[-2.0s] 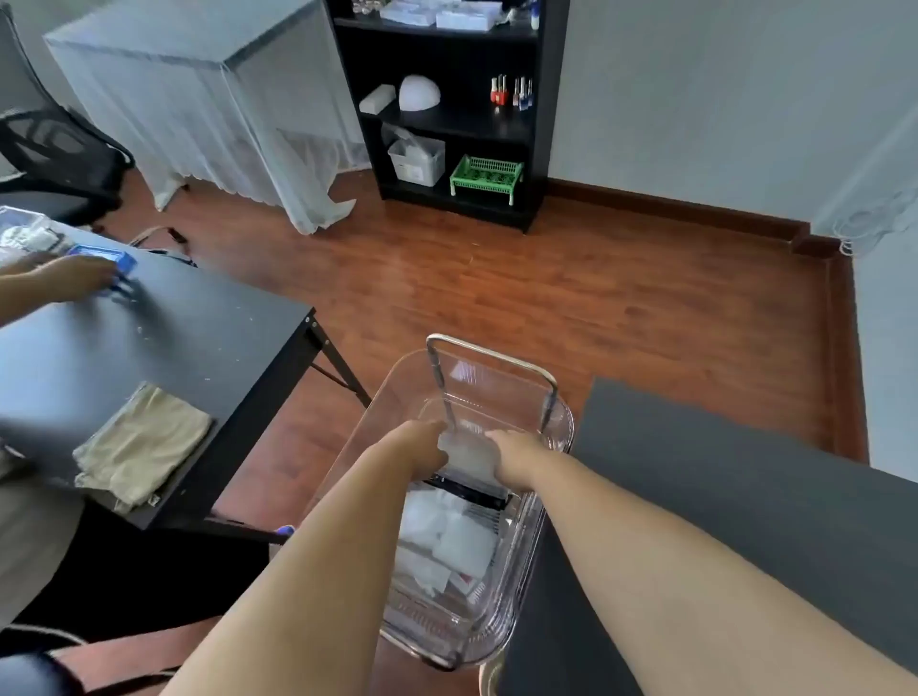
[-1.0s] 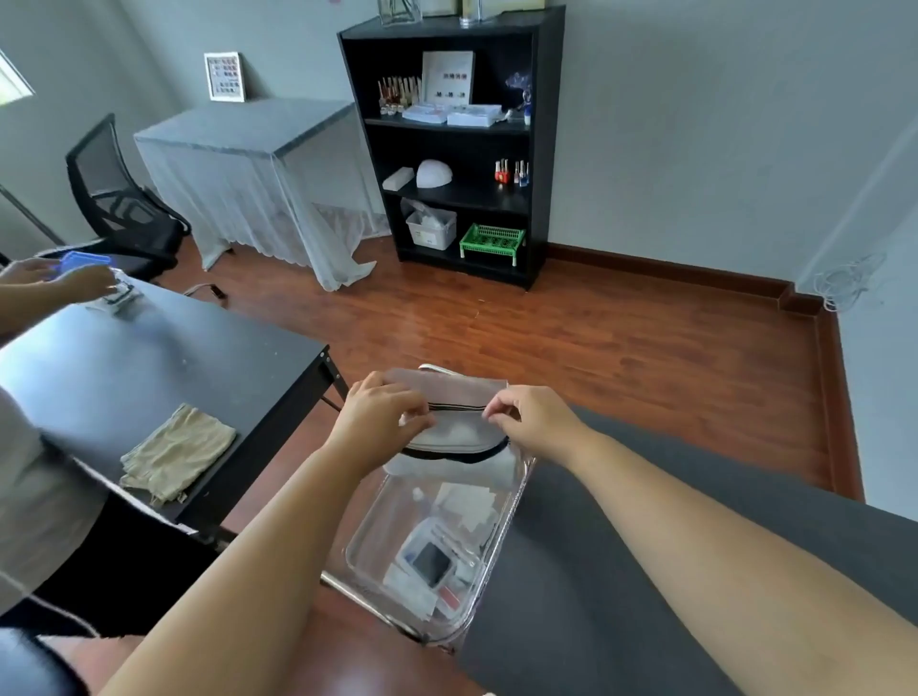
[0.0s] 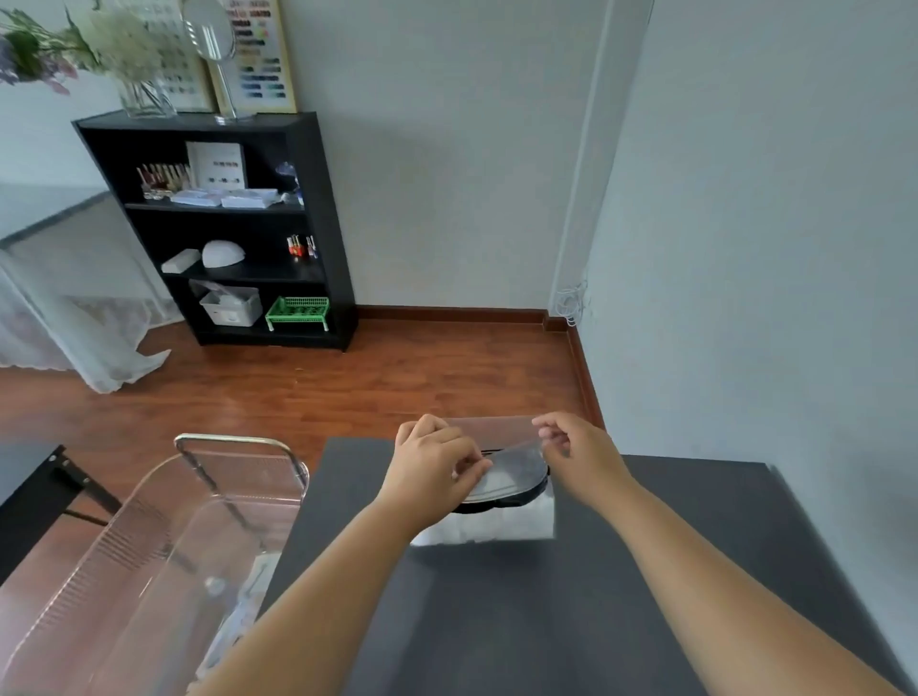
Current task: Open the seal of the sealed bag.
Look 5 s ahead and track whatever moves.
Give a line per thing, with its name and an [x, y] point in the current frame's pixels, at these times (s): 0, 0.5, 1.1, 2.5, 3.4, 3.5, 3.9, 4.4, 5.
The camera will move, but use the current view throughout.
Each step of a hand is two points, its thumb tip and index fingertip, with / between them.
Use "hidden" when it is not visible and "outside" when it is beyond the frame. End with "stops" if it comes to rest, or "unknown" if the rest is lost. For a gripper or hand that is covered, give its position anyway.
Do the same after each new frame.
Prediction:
clear zip bag with black seal and white pads: [491, 488] [512, 611] [523, 644] [531, 600] [539, 603] [542, 605] [538, 591] [542, 615] [553, 606]
left hand: [485, 465]/[472, 472] [560, 561]/[545, 573] [469, 549]/[497, 537] [494, 552]/[499, 552] [503, 533]/[511, 528] [506, 536]/[513, 534] [525, 517]/[525, 516] [530, 534]/[546, 525] [527, 530]/[543, 519]
right hand: [549, 442]/[530, 424] [551, 513]/[552, 521] [522, 567]/[507, 510] [538, 554]/[549, 552] [552, 552]/[561, 546] [557, 549]/[564, 545] [566, 548]/[574, 543] [556, 550]/[578, 545] [550, 531]/[570, 532]

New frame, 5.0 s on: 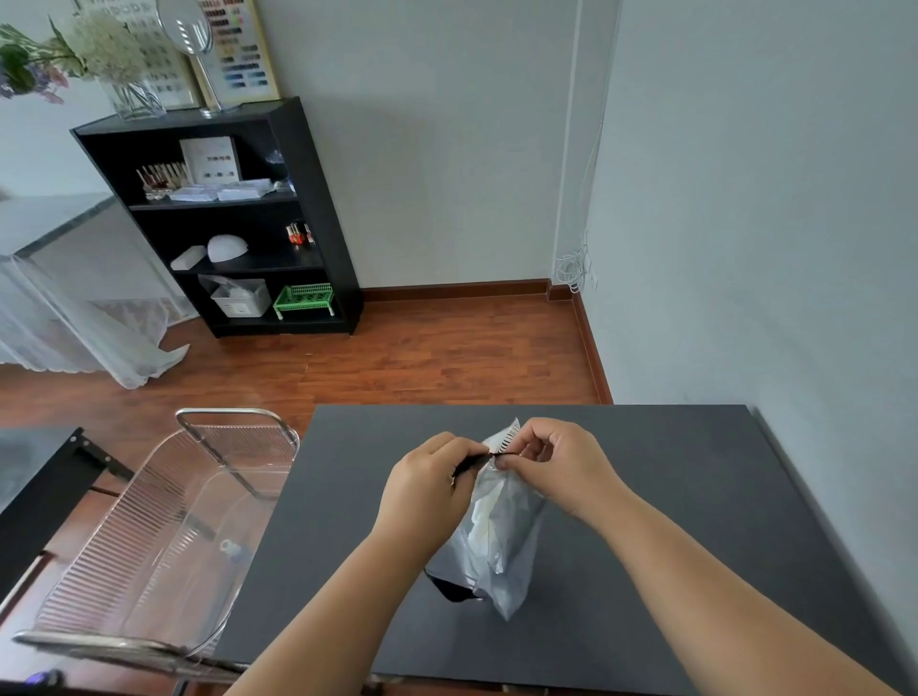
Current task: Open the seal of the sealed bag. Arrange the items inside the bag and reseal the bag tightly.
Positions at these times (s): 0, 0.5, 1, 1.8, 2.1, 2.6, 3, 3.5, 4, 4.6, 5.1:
clear zip bag with black seal and white pads: [493, 528] [518, 533] [518, 539] [512, 554] [490, 544] [489, 536] [479, 557] [502, 521] [480, 524] [474, 516] [471, 493]
left hand: [472, 463]/[485, 452] [489, 470]/[494, 464] [476, 472]/[479, 469] [498, 502]/[500, 496] [471, 482]/[475, 483] [468, 469]/[478, 466] [496, 487]/[492, 478] [543, 541]/[509, 495] [477, 480]/[473, 476] [437, 436]/[440, 406] [464, 447]/[469, 415]
right hand: [492, 462]/[510, 462] [500, 479]/[510, 473] [509, 493]/[533, 489] [515, 509]/[532, 507] [517, 511]/[527, 512] [504, 491]/[523, 493] [514, 493]/[525, 495] [516, 467]/[521, 470] [513, 465]/[501, 445] [528, 480]/[526, 477] [503, 459]/[501, 434]

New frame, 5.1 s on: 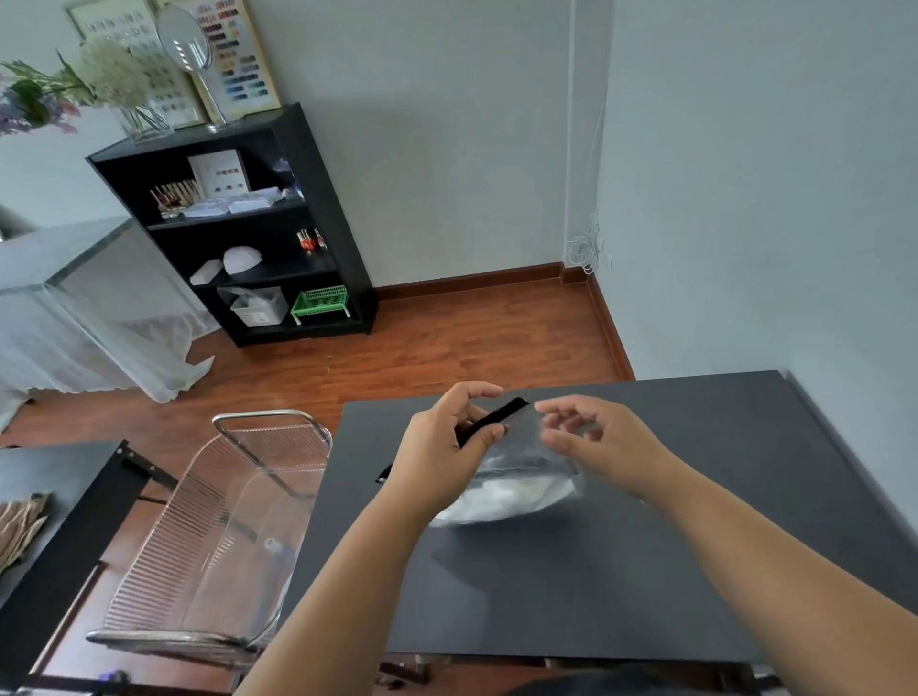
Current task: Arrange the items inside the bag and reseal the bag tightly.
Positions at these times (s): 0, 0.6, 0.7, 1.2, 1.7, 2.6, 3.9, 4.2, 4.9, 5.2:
clear zip bag with black seal and white pads: [511, 471] [518, 478] [526, 477] [524, 479] [531, 447] [537, 437] [530, 479] [536, 486] [512, 458] [512, 459]
left hand: [499, 427]/[503, 394] [483, 473]/[469, 455] [478, 482]/[468, 459] [502, 444]/[502, 436] [486, 445]/[486, 446] [476, 453]/[471, 442] [480, 422]/[480, 430] [496, 426]/[493, 431] [434, 425]/[423, 415] [493, 415]/[488, 410]
right hand: [539, 436]/[534, 412] [563, 407]/[561, 409] [575, 401]/[574, 407] [528, 427]/[524, 406] [542, 404]/[537, 385] [543, 358]/[544, 365] [501, 424]/[522, 424] [504, 427]/[518, 428] [584, 415]/[594, 418] [572, 419]/[578, 417]

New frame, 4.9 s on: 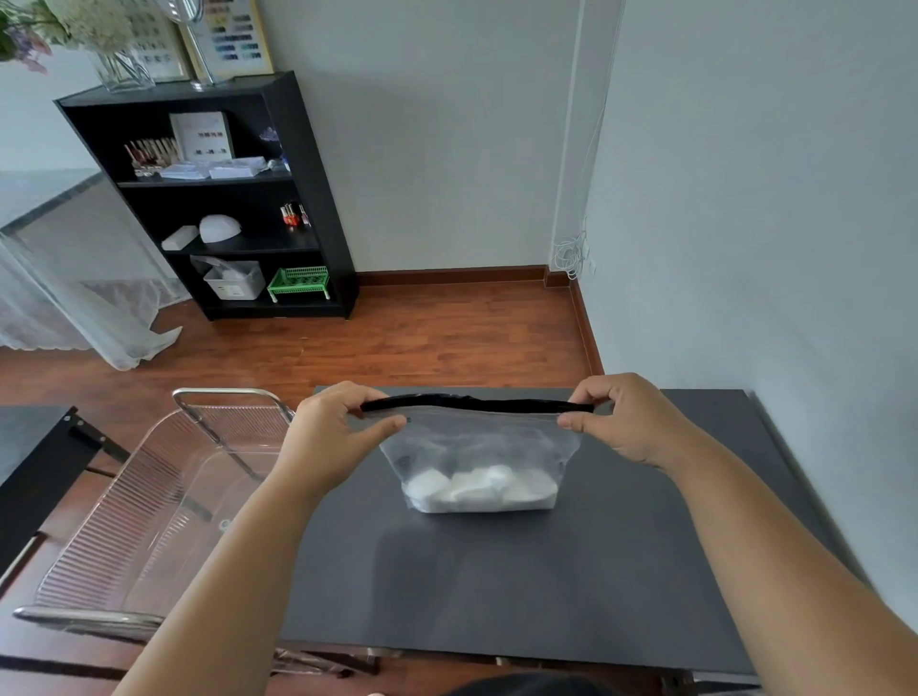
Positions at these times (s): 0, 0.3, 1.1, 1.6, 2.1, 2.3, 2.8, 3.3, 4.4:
clear zip bag with black seal and white pads: [480, 458] [480, 459] [482, 467] [477, 478] [473, 485] [482, 488] [484, 484] [481, 482] [493, 472]
left hand: [405, 418]/[394, 407] [466, 412]/[461, 407] [478, 416]/[478, 416] [481, 422]/[480, 420] [478, 433]/[478, 434] [485, 433]/[481, 434] [449, 435]/[441, 434] [443, 432]/[440, 433] [470, 422]/[467, 420]
right hand: [557, 420]/[566, 424] [544, 423]/[550, 421] [515, 417]/[524, 417] [516, 427]/[525, 429] [499, 432]/[500, 425] [501, 420]/[505, 424] [506, 427]/[507, 430] [504, 424]/[506, 428] [492, 414]/[501, 416]

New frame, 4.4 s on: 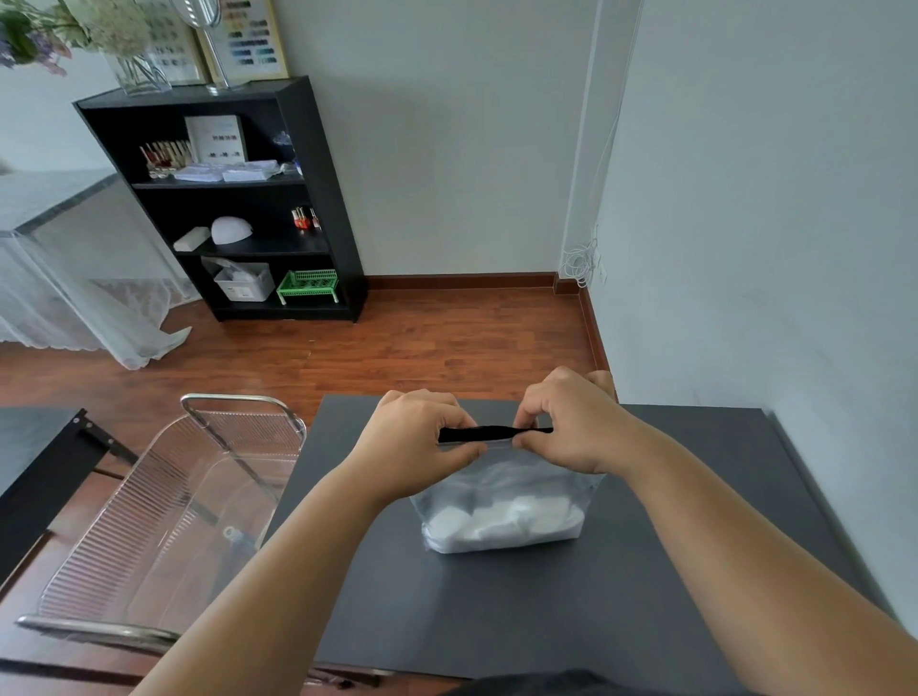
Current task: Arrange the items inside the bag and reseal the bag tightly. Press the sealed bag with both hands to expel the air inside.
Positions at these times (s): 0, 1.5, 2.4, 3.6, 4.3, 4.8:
left hand: [483, 443]/[481, 440] [395, 445]/[370, 457] [473, 499]/[465, 467] [488, 517]/[483, 477] stops
right hand: [506, 434]/[515, 437] [584, 439]/[615, 449] [553, 463]/[571, 433] [511, 514]/[522, 472] stops

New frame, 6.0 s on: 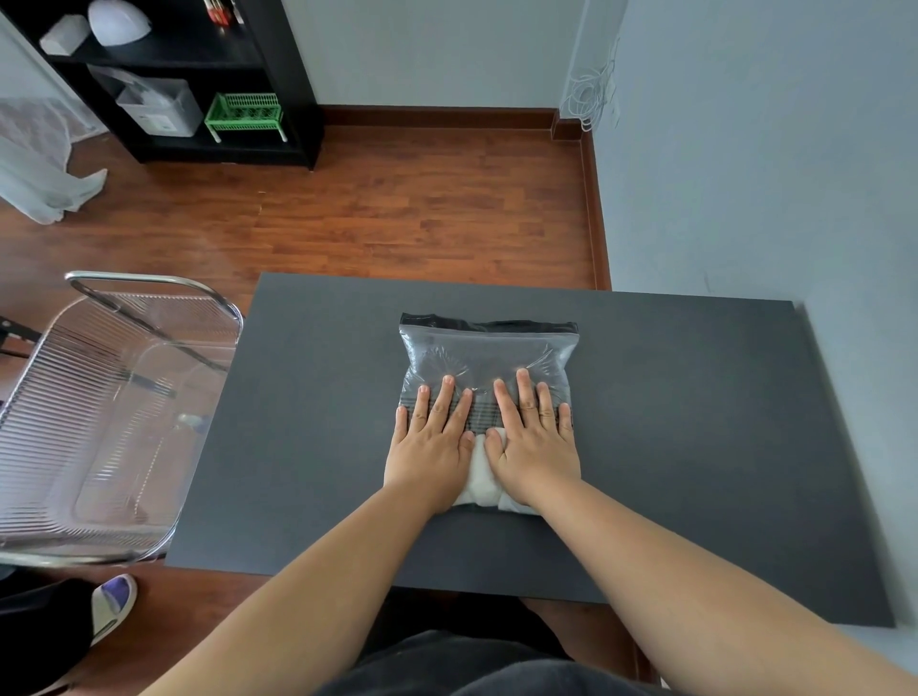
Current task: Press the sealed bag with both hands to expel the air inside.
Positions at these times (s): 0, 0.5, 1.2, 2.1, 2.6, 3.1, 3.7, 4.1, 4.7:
left hand: [466, 428]/[461, 384] [467, 428]/[463, 384] [467, 424]/[464, 386] [472, 386]/[474, 344] stops
right hand: [493, 425]/[503, 377] [495, 425]/[501, 378] [492, 425]/[501, 379] [496, 396]/[513, 353] stops

